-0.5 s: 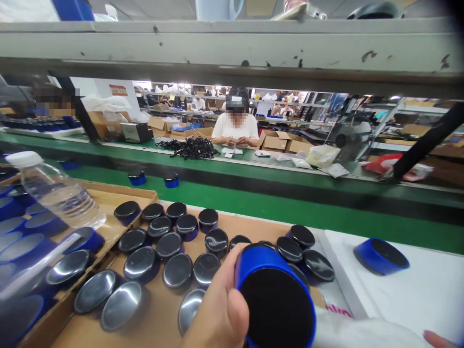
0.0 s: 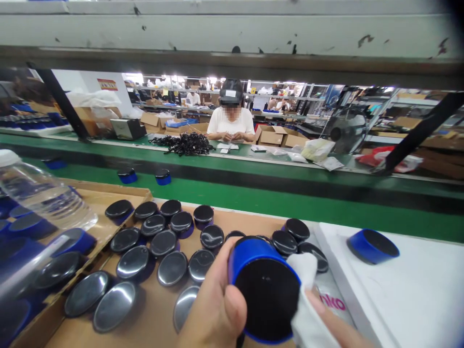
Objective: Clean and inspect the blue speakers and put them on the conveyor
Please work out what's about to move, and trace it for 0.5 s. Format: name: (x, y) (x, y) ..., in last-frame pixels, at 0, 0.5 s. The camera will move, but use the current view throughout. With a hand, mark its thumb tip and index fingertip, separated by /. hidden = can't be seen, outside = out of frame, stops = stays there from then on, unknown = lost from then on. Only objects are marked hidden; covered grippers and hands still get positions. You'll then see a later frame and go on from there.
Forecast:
blue speaker with black mesh top: (264, 288) (261, 230)
left hand: (233, 290)/(261, 240) (245, 194)/(264, 208)

